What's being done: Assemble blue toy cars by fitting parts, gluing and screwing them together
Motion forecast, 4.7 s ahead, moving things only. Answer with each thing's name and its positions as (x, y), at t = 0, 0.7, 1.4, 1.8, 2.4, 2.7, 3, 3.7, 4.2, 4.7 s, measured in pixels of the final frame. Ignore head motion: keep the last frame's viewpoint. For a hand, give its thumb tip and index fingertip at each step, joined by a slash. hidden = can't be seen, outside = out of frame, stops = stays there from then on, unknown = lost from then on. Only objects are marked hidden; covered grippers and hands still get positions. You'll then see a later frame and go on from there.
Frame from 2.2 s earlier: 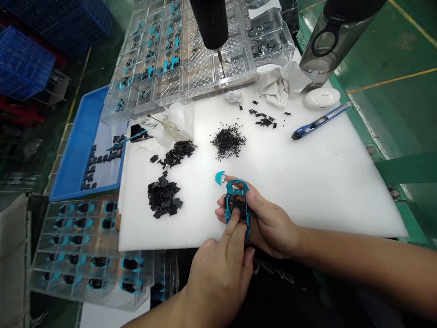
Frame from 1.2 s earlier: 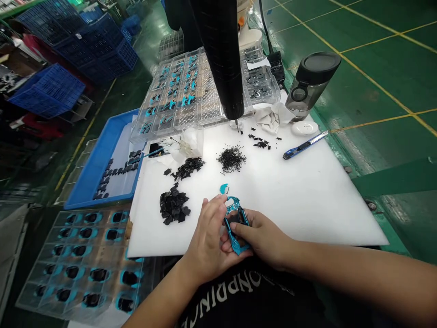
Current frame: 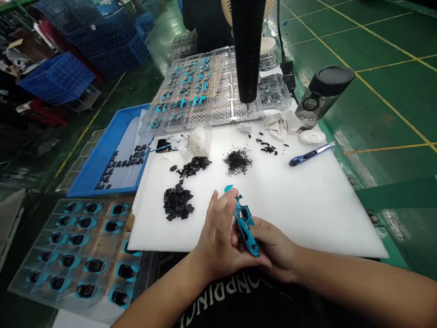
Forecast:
blue toy car body: (246, 227) (245, 230) (257, 226) (241, 222) (245, 224) (244, 225) (248, 222) (248, 212) stops
left hand: (273, 267)/(236, 197) (263, 261)/(228, 211) (280, 274)/(243, 184) (247, 261)/(219, 196) (246, 265)/(228, 194) (244, 265)/(229, 195) (242, 273)/(228, 197) (219, 219)/(220, 205) (187, 213)/(188, 205) (186, 197)/(184, 195)
right hand: (241, 227)/(236, 236) (240, 230)/(236, 232) (246, 229)/(240, 235) (238, 225)/(233, 218) (253, 203)/(227, 216) (249, 203)/(227, 212) (253, 199)/(232, 203) (256, 194)/(240, 195) stops

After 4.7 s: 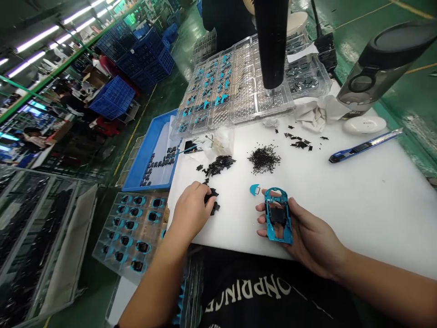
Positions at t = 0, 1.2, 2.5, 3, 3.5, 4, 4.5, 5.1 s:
blue toy car body: (278, 216) (279, 217) (283, 228) (287, 232) (289, 236) (288, 230) stops
small black plastic insert: (211, 193) (240, 208) (273, 202) (278, 206) (279, 207) (282, 205) (282, 207) hidden
small white glue bottle: hidden hidden hidden hidden (200, 154) (204, 179) (242, 195) (275, 207)
left hand: (213, 195)/(211, 194) (238, 211)/(239, 205) (257, 196)/(262, 189) (243, 199)/(247, 190) (210, 154)/(204, 150) (202, 180)/(206, 171) (250, 202)/(242, 187) (290, 218)/(281, 199)
right hand: (285, 196)/(265, 196) (286, 196)/(267, 196) (284, 199)/(265, 194) (277, 205)/(268, 203) stops

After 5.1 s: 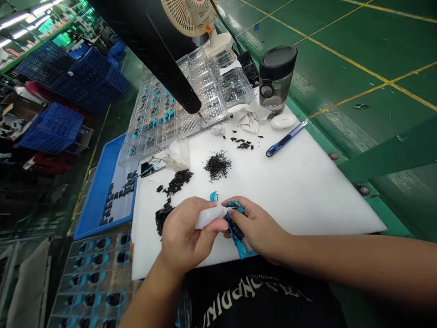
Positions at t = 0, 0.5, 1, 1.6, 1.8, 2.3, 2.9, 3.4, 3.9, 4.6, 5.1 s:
small white glue bottle: (210, 216) (211, 217) (212, 217) (189, 228) (186, 231) (194, 228) (195, 230) (154, 243) (144, 161) (145, 206) (195, 202)
thin metal applicator rod: (159, 159) (159, 159) (159, 159) (159, 159) (159, 159) (159, 159) (159, 159) (159, 159) (159, 155) (196, 196) (222, 198)
left hand: (224, 222)/(215, 206) (226, 223)/(218, 207) (226, 224)/(217, 206) (204, 233)/(194, 213) (200, 235)/(191, 217) (211, 233)/(201, 215) (215, 236)/(204, 216) (167, 241)/(152, 232) (157, 157)/(153, 157) (165, 191)/(168, 192) (210, 195)/(211, 195)

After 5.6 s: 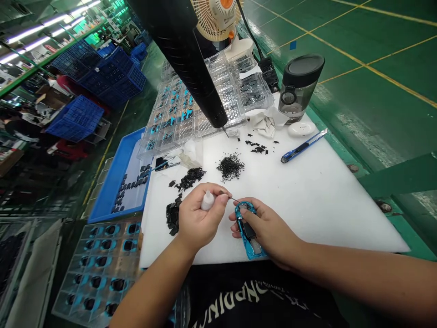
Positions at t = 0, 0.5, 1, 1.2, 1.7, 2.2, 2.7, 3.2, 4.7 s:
small white glue bottle: (208, 201) (191, 204) (147, 151) (169, 152) (153, 193) (200, 208) (209, 205) (210, 205) (167, 167)
thin metal applicator rod: (235, 200) (225, 202) (169, 151) (181, 155) (196, 192) (224, 205) (232, 202) (236, 201) (175, 154)
left hand: (224, 195)/(225, 194) (206, 195)/(206, 196) (156, 144)/(158, 147) (175, 149)/(174, 152) (170, 180)/(172, 184) (215, 202)/(216, 200) (225, 199)/(226, 197) (226, 198)/(228, 196) (177, 164)/(179, 165)

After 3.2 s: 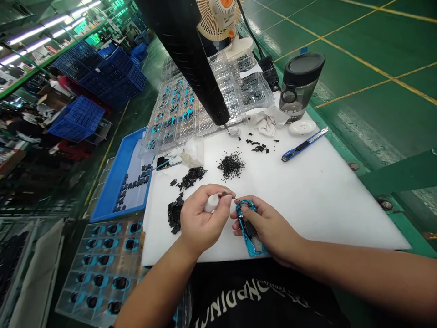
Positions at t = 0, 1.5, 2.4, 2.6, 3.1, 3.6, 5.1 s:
small white glue bottle: (212, 203) (169, 166) hidden hidden hidden hidden hidden
thin metal applicator rod: (237, 199) (177, 153) stops
left hand: (227, 196)/(230, 194) (178, 164)/(180, 164) (219, 218)/(222, 209) (220, 218)/(223, 209) (221, 218)/(224, 210) (222, 218)/(225, 210) (225, 226)/(226, 214)

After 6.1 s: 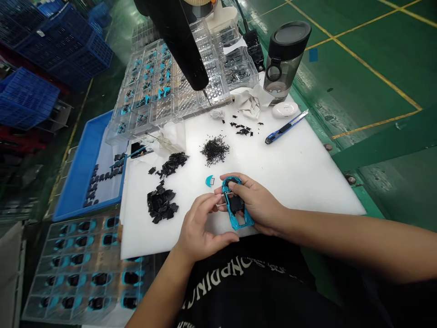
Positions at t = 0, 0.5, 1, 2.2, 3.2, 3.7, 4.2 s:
blue toy car body: (237, 203) (233, 201) (227, 202) (234, 203) (234, 206) (235, 209) (235, 209)
small black plastic insert: (232, 183) (229, 180) (222, 180) hidden hidden hidden hidden
thin blue brush: (132, 154) (132, 154) (132, 154) (132, 153) (85, 166) (59, 222) (153, 223)
left hand: (236, 238)/(221, 196) (233, 231)/(217, 191) (229, 235)/(211, 193) (107, 152)/(116, 152) (65, 172)/(71, 170) (27, 246)/(28, 236) (136, 232)/(132, 224)
right hand: (227, 182)/(222, 178) (228, 180)/(220, 175) (229, 177)/(216, 172) (218, 188)/(219, 183) (226, 180)/(213, 193) (226, 178)/(209, 191) (229, 179)/(208, 193)

